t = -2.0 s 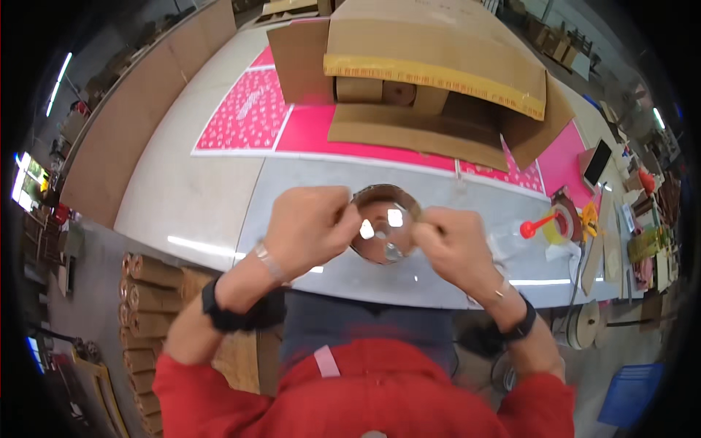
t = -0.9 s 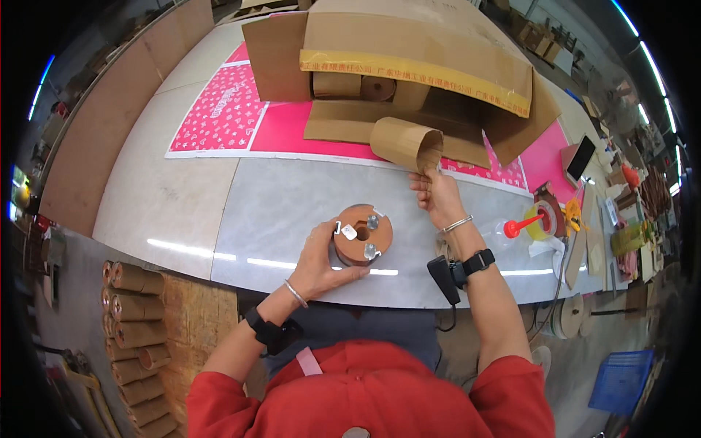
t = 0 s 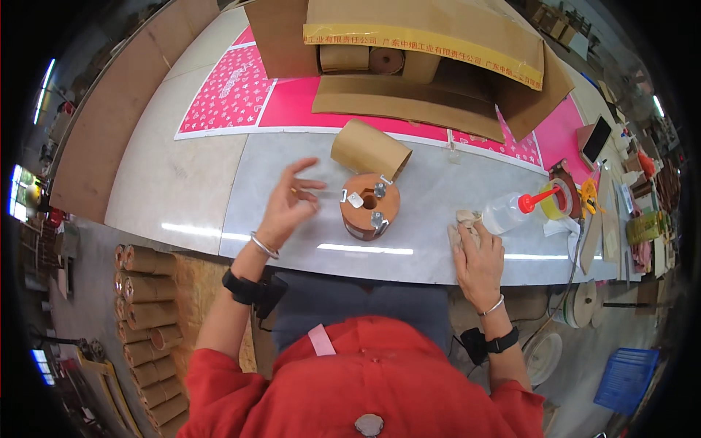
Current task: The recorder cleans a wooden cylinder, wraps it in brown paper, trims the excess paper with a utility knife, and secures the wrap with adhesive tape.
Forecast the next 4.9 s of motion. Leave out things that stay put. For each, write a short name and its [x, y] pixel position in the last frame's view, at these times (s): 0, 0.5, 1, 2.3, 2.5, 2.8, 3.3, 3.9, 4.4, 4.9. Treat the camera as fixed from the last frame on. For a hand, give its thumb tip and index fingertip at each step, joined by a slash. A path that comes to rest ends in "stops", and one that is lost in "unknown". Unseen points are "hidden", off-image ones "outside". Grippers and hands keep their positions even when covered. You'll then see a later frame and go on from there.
wooden cylinder with metal brackets: [369, 206] [369, 206] [369, 206] [369, 206] [369, 206] [369, 206] [369, 206] [369, 206] [362, 218] [372, 211]
brown paper sleeve: [370, 150] [382, 91] [376, 87] stops
beige cleaning rag: [464, 227] [466, 236] [466, 240] [478, 267] [481, 262] [466, 255] [449, 265] [421, 206] [324, 190] [342, 179]
left hand: [327, 210]/[321, 162] [355, 108]/[354, 102] [352, 109]/[360, 69] [440, 251]/[448, 241] [446, 263]/[445, 257] [439, 257]/[438, 241] [429, 265]/[432, 246] [360, 259]/[335, 219] [394, 238]/[368, 184] [394, 237]/[366, 181]
right hand: [457, 249]/[462, 226] [458, 261]/[472, 233] [457, 270]/[480, 237] [473, 269]/[472, 247] [469, 265]/[476, 238] [465, 260]/[466, 230] [452, 270]/[446, 232] [433, 210]/[433, 184] [370, 201]/[355, 185] [377, 188]/[372, 175]

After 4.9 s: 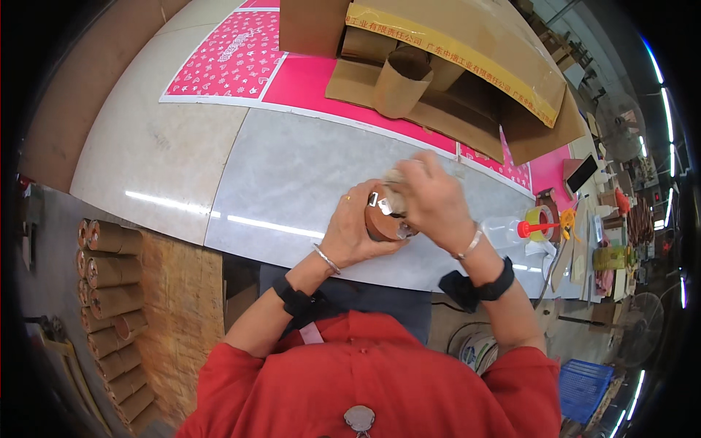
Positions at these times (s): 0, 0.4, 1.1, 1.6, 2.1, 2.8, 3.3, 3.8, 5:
wooden cylinder with metal brackets: [387, 216] [384, 218] [394, 210] [385, 210] [394, 206] [390, 213] [386, 204] [377, 213] [404, 223]
beige cleaning rag: [395, 191] [385, 185] [414, 238] [390, 198] [374, 235] [459, 257] [381, 225] [406, 188] [367, 236]
left hand: [400, 242]/[380, 181] [399, 241]/[379, 185] [401, 243]/[382, 182] [400, 240]/[381, 179] [399, 244]/[386, 185] [386, 244]/[384, 179] [370, 244]/[345, 191] [374, 247]/[350, 197] [383, 258]/[367, 207]
right hand: [398, 194]/[398, 180] [395, 192]/[394, 177] [419, 238]/[419, 225] [398, 204]/[401, 192] [373, 251]/[367, 229] [438, 265]/[451, 244] [384, 228]/[381, 210] [398, 198]/[397, 184] [370, 238]/[368, 225]

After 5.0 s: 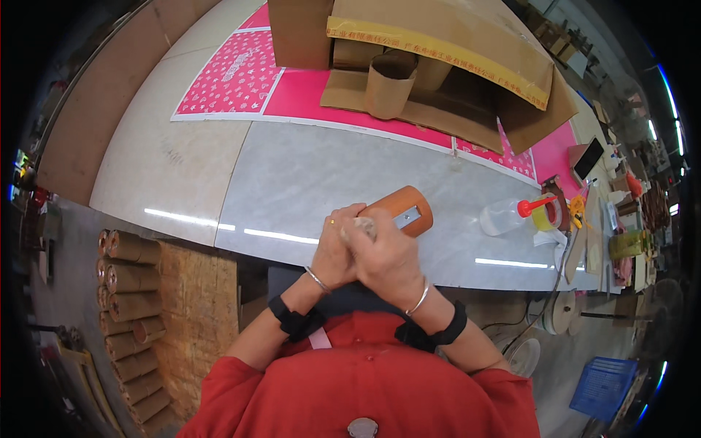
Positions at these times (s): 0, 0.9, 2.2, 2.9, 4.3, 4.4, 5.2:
wooden cylinder with metal brackets: [396, 216] [389, 219] [391, 221] [401, 227] [422, 231] [416, 224] [397, 224]
beige cleaning rag: [360, 229] [412, 192] [424, 193] [426, 198] [429, 198] [463, 203] [401, 235]
left hand: [383, 253]/[363, 204] [379, 250]/[366, 205] [385, 258]/[363, 204] [391, 261]/[377, 210] [420, 260]/[407, 190] [410, 257]/[405, 201] [404, 256]/[387, 199]
right hand: [364, 231]/[360, 218] [415, 194]/[412, 182] [420, 195]/[424, 191] [426, 193]/[432, 192] [439, 190]/[441, 183] [475, 196]/[469, 189] [400, 234]/[392, 223]

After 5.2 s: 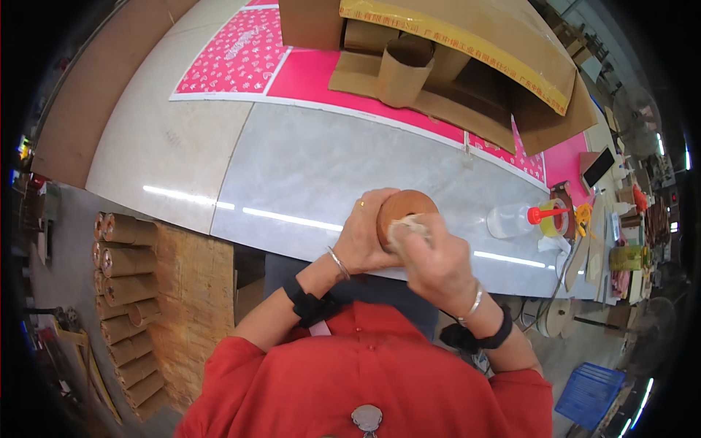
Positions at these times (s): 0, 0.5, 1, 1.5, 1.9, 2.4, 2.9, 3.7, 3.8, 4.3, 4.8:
wooden cylinder with metal brackets: [404, 219] [396, 223] [402, 221] [404, 218] [382, 221] [386, 210] [428, 220] [426, 221] [423, 226] [421, 229] [414, 232]
brown paper sleeve: [404, 73] [404, 73] [404, 73] [404, 73] [404, 73] [404, 73] [404, 73] [359, 163] [365, 176] [371, 183] [355, 194]
beige cleaning rag: [407, 231] [401, 203] [410, 181] [439, 198] [389, 192] [470, 195] stops
left hand: [409, 253]/[396, 193] [415, 251]/[399, 190] [416, 251]/[398, 191] [411, 250]/[396, 187] [408, 247]/[391, 189] [395, 251]/[375, 180] [412, 235]/[436, 160] [330, 133]/[331, 147] [334, 147]/[335, 162] [338, 158]/[345, 163] [339, 184]/[340, 179]
right hand: [408, 232]/[400, 221] [415, 215]/[413, 206] [409, 195]/[408, 185] [431, 195]/[437, 194] [393, 198]/[395, 185] [458, 209]/[479, 183] [465, 231]/[430, 211] [451, 234]/[433, 214] [447, 237]/[431, 214] [446, 242]/[430, 212] [439, 246]/[429, 212]

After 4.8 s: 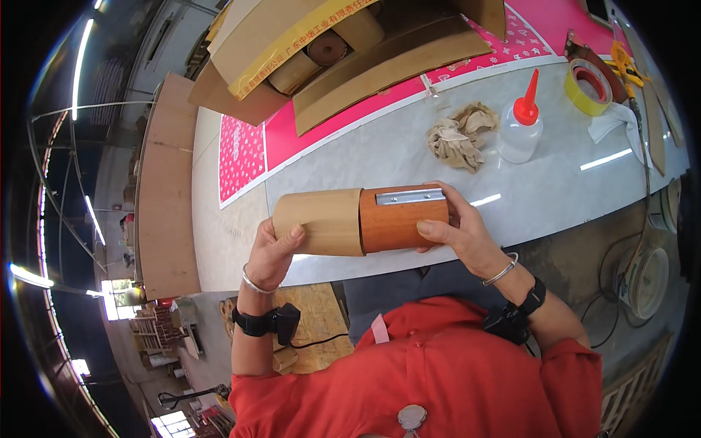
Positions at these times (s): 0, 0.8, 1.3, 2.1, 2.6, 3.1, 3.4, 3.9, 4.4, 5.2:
wooden cylinder with metal brackets: [402, 219] [400, 224] [400, 224] [399, 222] [408, 215] [414, 213] [418, 211] [400, 234] [401, 255] [409, 241]
brown paper sleeve: [319, 222] [317, 230] [323, 232] [326, 233] [339, 229] [345, 222] [352, 225] [342, 238] [345, 254] [353, 236]
left hand: [297, 226]/[308, 216] [293, 236]/[306, 224] [297, 240]/[311, 220] [325, 247]/[325, 221] [321, 236]/[322, 222] [345, 250]/[343, 240] [355, 254]/[353, 245] [306, 236]/[327, 224] [320, 241]/[333, 236] [325, 242]/[337, 226]
right hand: [422, 224]/[424, 185] [417, 235]/[420, 188] [413, 238]/[419, 189] [412, 227]/[420, 189] [422, 215]/[432, 178] [430, 197]/[430, 187] [427, 200]/[432, 184] [416, 268]/[431, 194] [405, 288]/[414, 225] [425, 274]/[416, 208]

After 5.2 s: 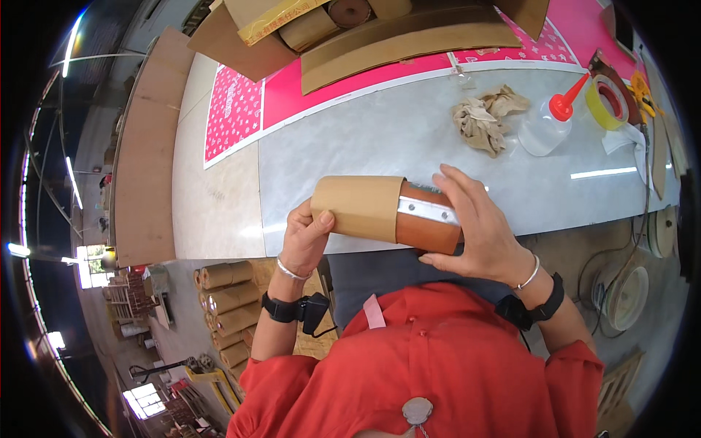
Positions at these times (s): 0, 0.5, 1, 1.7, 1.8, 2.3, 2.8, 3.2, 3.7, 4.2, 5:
wooden cylinder with metal brackets: [422, 218] [414, 227] [418, 228] [416, 215] [416, 217] [416, 228] [419, 208] [352, 197] [346, 184] [353, 176] [418, 185]
brown paper sleeve: [357, 207] [355, 214] [358, 220] [355, 210] [354, 212] [357, 216] [372, 204] hidden hidden hidden [391, 199]
left hand: [326, 211]/[338, 195] [325, 192]/[339, 192] [332, 204]/[341, 198] [326, 195]/[343, 194] [325, 191]/[343, 192] [332, 190]/[346, 196] [338, 187]/[368, 189] [313, 180]/[336, 173] [326, 168]/[341, 144] [342, 158]/[345, 147] [345, 192]/[372, 195]
right hand: [433, 256]/[437, 183] [430, 261]/[429, 199] [431, 258]/[427, 201] [435, 251]/[437, 186] [433, 253]/[439, 185] [426, 261]/[434, 199] [465, 234]/[417, 187] [356, 225]/[294, 183] [340, 172]/[333, 140] [349, 161]/[340, 136] [449, 217]/[415, 118]

